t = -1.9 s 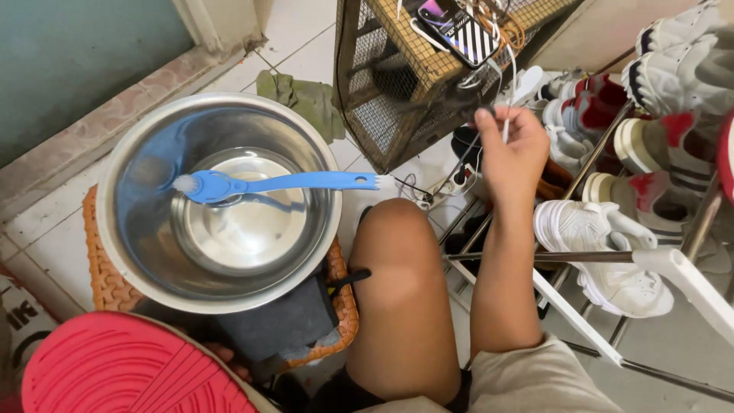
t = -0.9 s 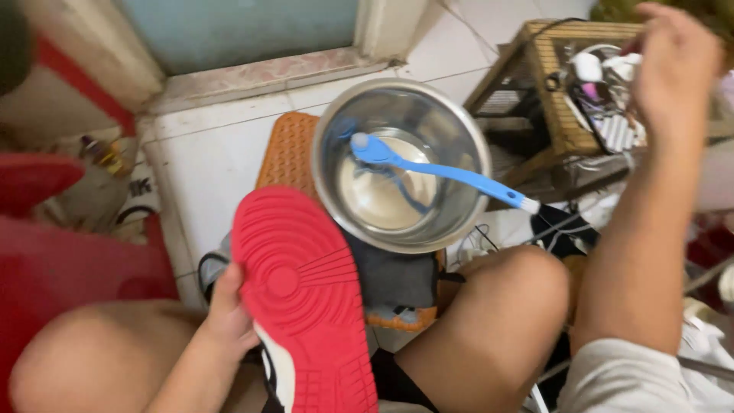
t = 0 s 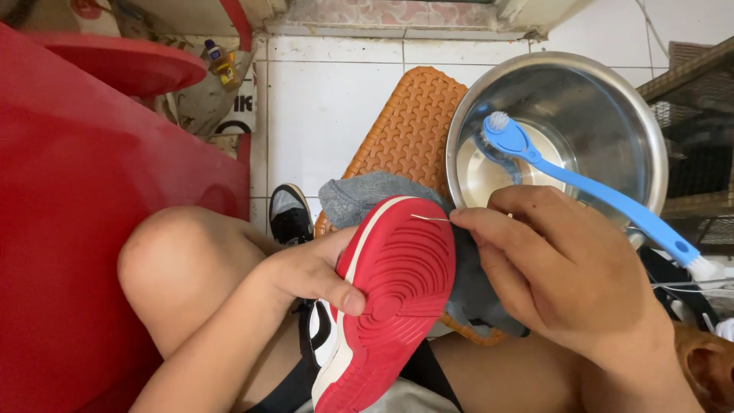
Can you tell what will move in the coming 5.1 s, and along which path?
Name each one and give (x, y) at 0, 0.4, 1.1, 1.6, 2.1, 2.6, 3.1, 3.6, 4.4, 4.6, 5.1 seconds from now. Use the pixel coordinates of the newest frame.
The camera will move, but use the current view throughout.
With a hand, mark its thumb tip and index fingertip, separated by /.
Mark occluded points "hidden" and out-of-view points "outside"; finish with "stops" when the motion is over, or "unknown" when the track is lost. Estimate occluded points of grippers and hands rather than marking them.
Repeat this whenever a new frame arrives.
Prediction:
thin double-ended metal pick: (510, 218) (526, 225) (503, 245) (498, 251) (521, 244) (516, 234) (506, 233) (518, 230) (513, 239) (528, 238) (522, 232)
right hand: (488, 231)/(465, 212) (496, 230)/(463, 212) (489, 260)/(456, 247) (489, 267)/(454, 251) (498, 257)/(462, 238) (483, 244)/(455, 221) (480, 249)/(449, 224) (487, 244)/(460, 224) (482, 254)/(457, 229) (492, 253)/(466, 229) (488, 247)/(464, 223)

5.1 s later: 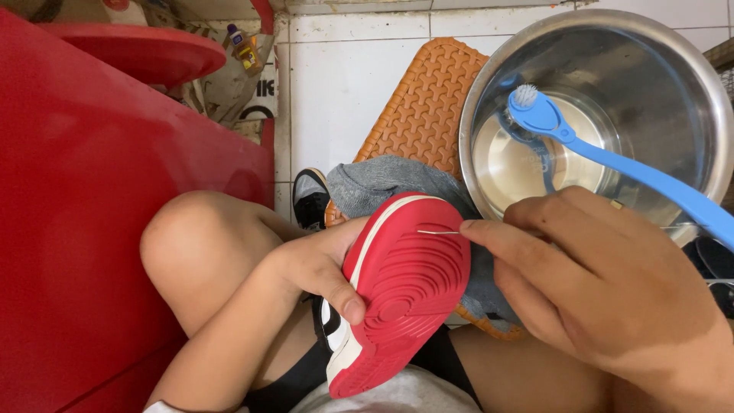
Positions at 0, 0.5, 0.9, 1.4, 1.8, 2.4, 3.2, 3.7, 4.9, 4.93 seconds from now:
red, white and black Nike sneaker: (391, 298) (393, 300) (384, 273) stops
thin double-ended metal pick: (545, 233) (551, 231) (543, 234) (468, 238) (464, 246) (465, 252) (477, 250) stops
left hand: (355, 319)/(425, 264) (355, 319)/(426, 265) (347, 244)/(406, 206) (354, 230)/(404, 201) (355, 236)/(406, 207) (357, 240)/(407, 215) (355, 240)/(407, 207) stops
right hand: (506, 247)/(477, 221) (511, 244)/(481, 218) (510, 242)/(472, 221) (449, 261)/(416, 240) (446, 271)/(408, 243) (450, 272)/(408, 247) (455, 271)/(423, 248) stops

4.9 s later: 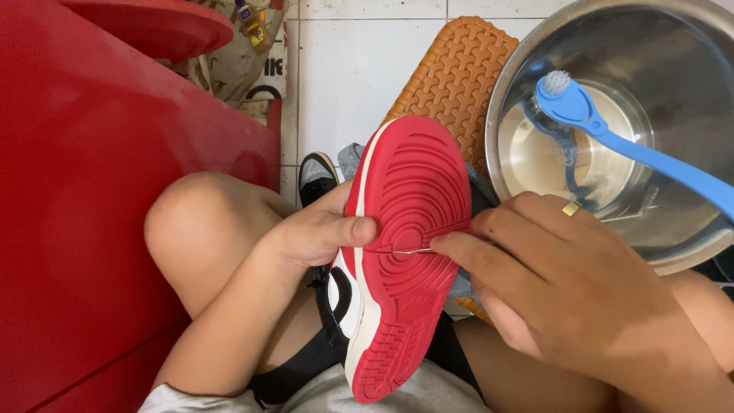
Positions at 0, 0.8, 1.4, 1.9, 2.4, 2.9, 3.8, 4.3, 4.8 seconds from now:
red, white and black Nike sneaker: (399, 262) (400, 263) (400, 263) (400, 264) (400, 264) (401, 265) (382, 241) (370, 236) (370, 234)
thin double-ended metal pick: (499, 241) (494, 242) (495, 243) (492, 249) (492, 248) (502, 254) (472, 249) (457, 278) (453, 277)
left hand: (369, 228)/(421, 193) (369, 230)/(422, 202) (369, 231)/(421, 201) (369, 231)/(423, 201) (370, 231)/(421, 203) (371, 230)/(425, 199) (312, 164)/(379, 163) (290, 154)/(363, 147) (290, 152)/(363, 146)
right hand: (474, 264)/(440, 240) (473, 265)/(429, 240) (470, 263)/(436, 242) (469, 268)/(428, 245) (466, 268)/(428, 243) (472, 274)/(440, 249) (461, 271)/(433, 265) (448, 301)/(416, 297) (440, 300)/(413, 292)

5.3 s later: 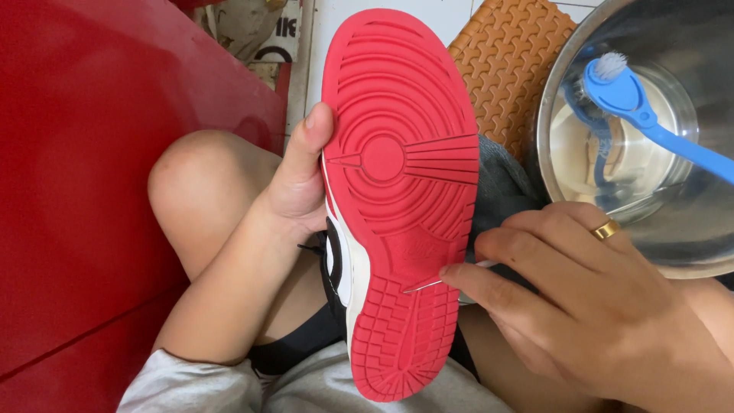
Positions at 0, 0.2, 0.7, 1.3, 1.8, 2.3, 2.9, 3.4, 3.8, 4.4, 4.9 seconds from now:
red, white and black Nike sneaker: (398, 209) (398, 208) (402, 213) (416, 234) (418, 236) (418, 235) (422, 238) (422, 265) outside (325, 377) (384, 244)
thin double-ended metal pick: (495, 258) (496, 258) (510, 261) (512, 228) (501, 237) (507, 249) (517, 258) (631, 291) (561, 353) outside (551, 388)
left hand: (323, 111)/(400, 111) (324, 112)/(399, 113) (334, 117)/(403, 120) (368, 151)/(438, 163) (375, 158)/(439, 171) (377, 158)/(437, 171) (387, 168)/(442, 166) (374, 213)/(441, 127) unknown
right hand: (486, 281)/(453, 271) (487, 282)/(451, 270) (487, 287)/(454, 264) (500, 251)/(456, 218) (480, 254)/(444, 226) (483, 257)/(452, 235) (499, 276)/(464, 244) (570, 287)/(531, 253) unknown

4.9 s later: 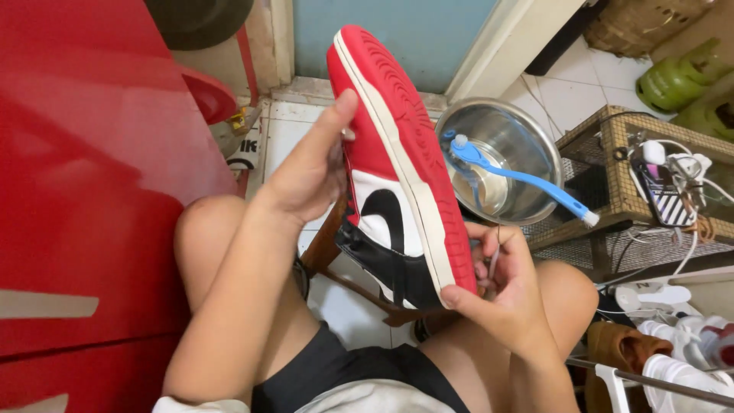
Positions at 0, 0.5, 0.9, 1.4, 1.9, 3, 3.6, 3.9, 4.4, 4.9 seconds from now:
red, white and black Nike sneaker: (396, 184) (389, 93) (349, 116) (380, 81) (378, 77) (348, 79) (357, 85) (356, 82) (382, 95) (376, 106)
thin double-ended metal pick: (493, 262) (468, 201) (442, 140) (479, 135) (468, 150) (449, 153) (451, 154) (448, 169) (428, 198) (444, 209)
left hand: (350, 98)/(395, 114) (318, 27)/(383, 39) (290, 62)/(345, 61) (295, 80)/(339, 65) (362, 124)/(351, 80) (339, 116)/(359, 94) (303, 93)/(312, 69) (315, 99)/(297, 67) (369, 147)/(328, 99) (325, 115)/(333, 86)
right hand: (447, 289)/(492, 261) (469, 142)/(428, 163) (388, 204)/(445, 145) (425, 147)/(484, 139) (488, 116)/(481, 115) (460, 128)/(461, 137) (468, 128)/(461, 139) (465, 128)/(464, 161) (395, 254)/(393, 140) (410, 250)/(382, 183)

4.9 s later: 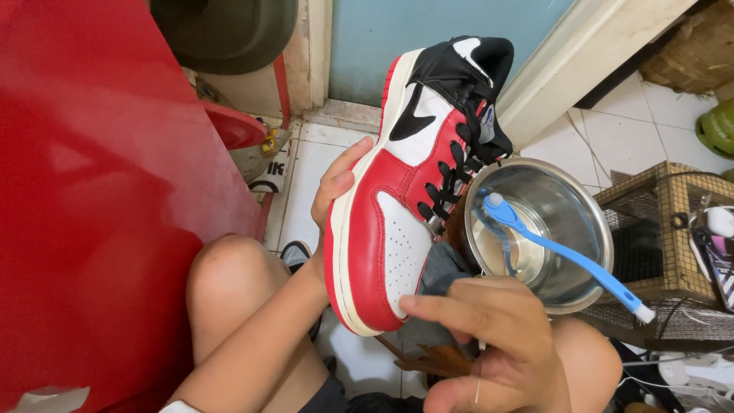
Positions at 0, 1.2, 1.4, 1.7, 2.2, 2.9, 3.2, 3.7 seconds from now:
red, white and black Nike sneaker: (411, 178) (417, 183) (413, 188) (393, 175) (357, 128) (432, 147) (467, 154) (512, 161)
thin double-ended metal pick: (482, 348) (508, 312) (497, 303) (473, 288) (512, 258) (592, 207) hidden hidden
left hand: (354, 184)/(365, 152) (391, 227)/(358, 187) (349, 183)/(362, 158) (321, 179)/(341, 150) (385, 185)/(357, 139) (364, 197)/(388, 153) (374, 227)/(389, 156) (389, 248)/(409, 191)
right hand: (437, 402)/(410, 291) (445, 301)/(476, 305) (443, 286)/(460, 288) (423, 285)/(452, 300) (461, 255)/(478, 279) (534, 209)/(580, 153) (581, 218)/(598, 154) (692, 188)/(653, 135)

